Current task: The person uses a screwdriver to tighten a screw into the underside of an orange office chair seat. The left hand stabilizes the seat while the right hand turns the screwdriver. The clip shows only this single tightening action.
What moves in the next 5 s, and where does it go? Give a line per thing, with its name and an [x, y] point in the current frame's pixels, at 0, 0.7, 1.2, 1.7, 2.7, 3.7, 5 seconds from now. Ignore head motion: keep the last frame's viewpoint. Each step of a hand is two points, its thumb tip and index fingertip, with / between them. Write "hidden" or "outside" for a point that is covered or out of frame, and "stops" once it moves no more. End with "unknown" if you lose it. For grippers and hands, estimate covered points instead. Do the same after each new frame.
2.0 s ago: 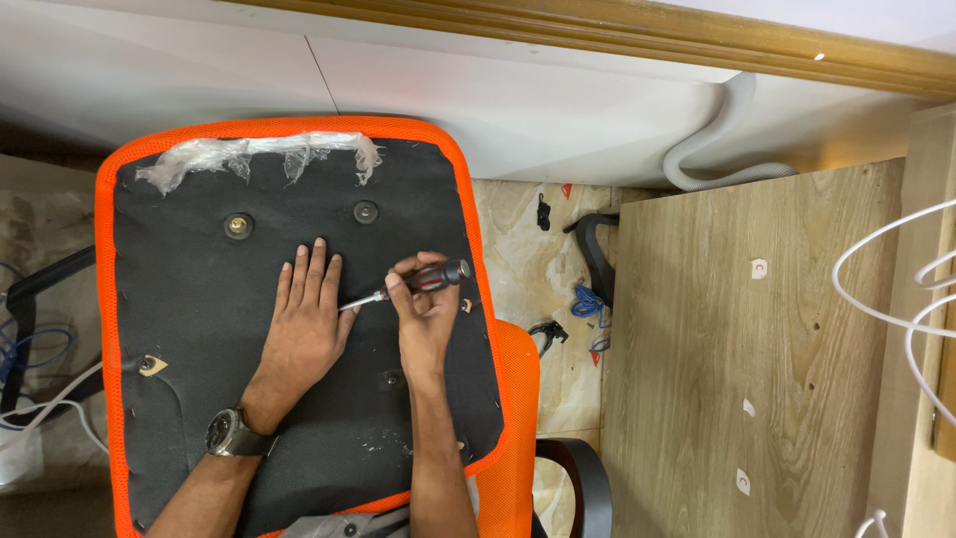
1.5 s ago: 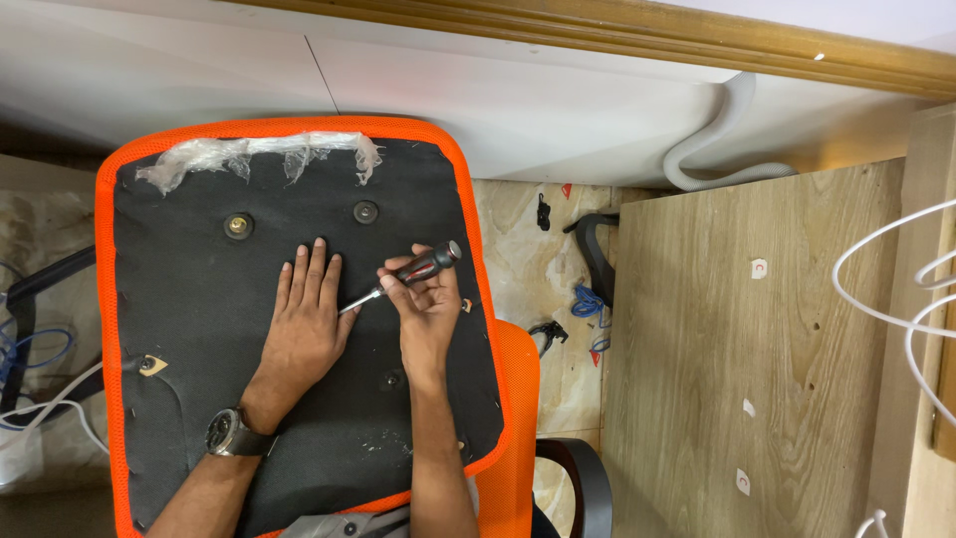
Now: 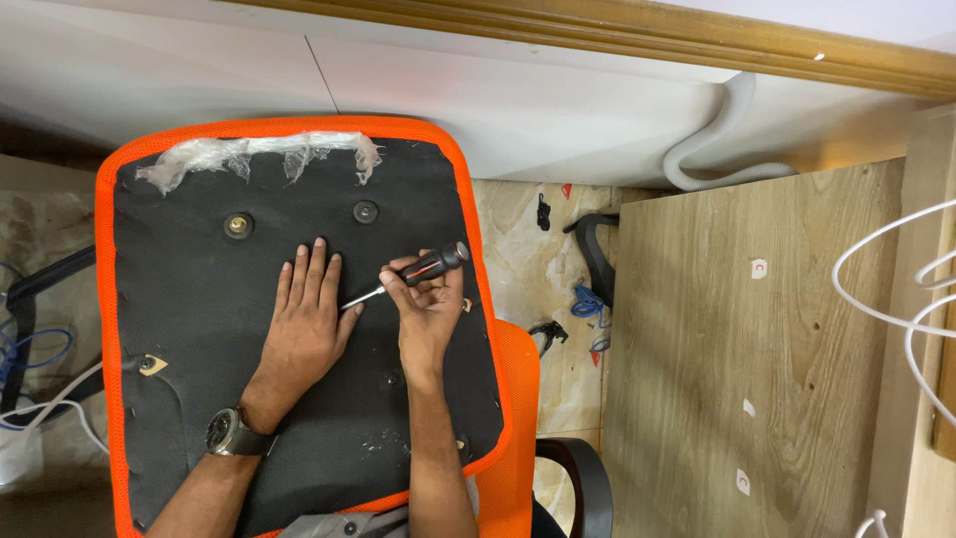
right hand: [385, 275]/[419, 247] [385, 286]/[416, 249] [385, 278]/[414, 252] [392, 285]/[418, 256] [386, 276]/[411, 252] [386, 279]/[411, 255] [374, 292]/[406, 254]

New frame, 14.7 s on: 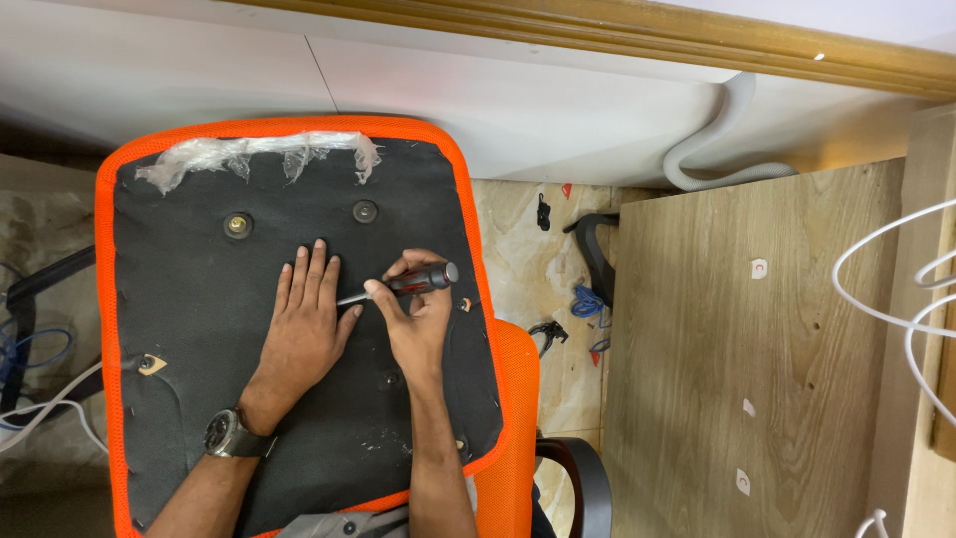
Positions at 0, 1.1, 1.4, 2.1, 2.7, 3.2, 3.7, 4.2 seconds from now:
black and red screwdriver: [405, 282] [382, 283] [391, 259] [395, 280] [386, 269] [399, 282] [390, 266] [386, 271]
right hand: [368, 283]/[404, 250] [347, 281]/[374, 264] [369, 283]/[389, 238] [356, 280]/[388, 248] [360, 284]/[384, 246] [360, 277]/[393, 250] [366, 285]/[390, 247] [356, 281]/[387, 252]

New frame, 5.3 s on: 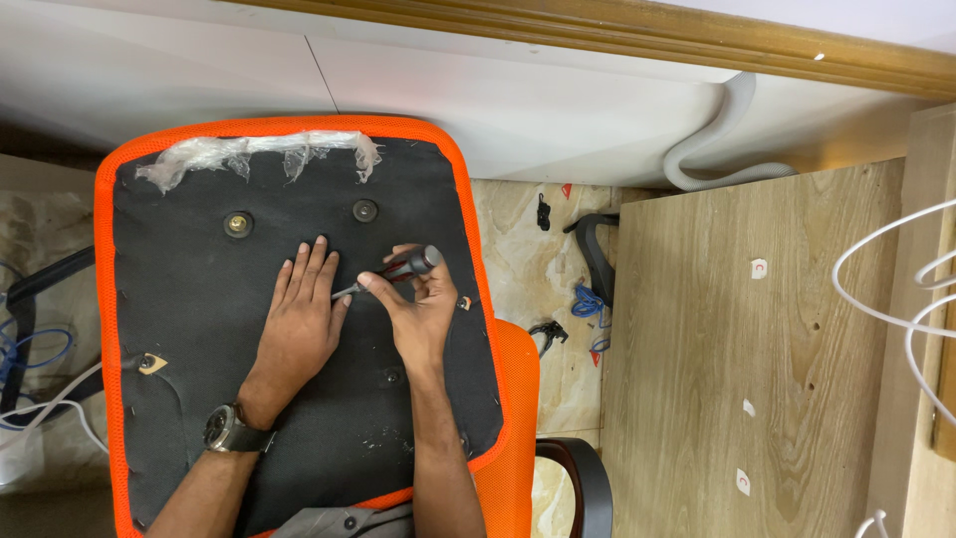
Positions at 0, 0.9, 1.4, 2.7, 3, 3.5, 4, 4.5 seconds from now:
black and red screwdriver: [393, 272] [403, 296] [396, 321] [393, 292] [399, 280] [393, 283] [403, 280] [395, 273]
orange chair seat with black underside: [297, 324] [295, 333] [293, 349] [293, 336] [296, 328] stops
left hand: [349, 296]/[332, 254] [335, 312]/[339, 269] [336, 327]/[338, 283] [335, 310]/[333, 270] [337, 304]/[335, 264] stops
right hand: [362, 276]/[392, 247] [367, 288]/[390, 267] [359, 328]/[394, 295] [370, 309]/[391, 271] [371, 298]/[396, 263] [355, 291]/[385, 259] [368, 286]/[406, 252] [372, 287]/[399, 251]

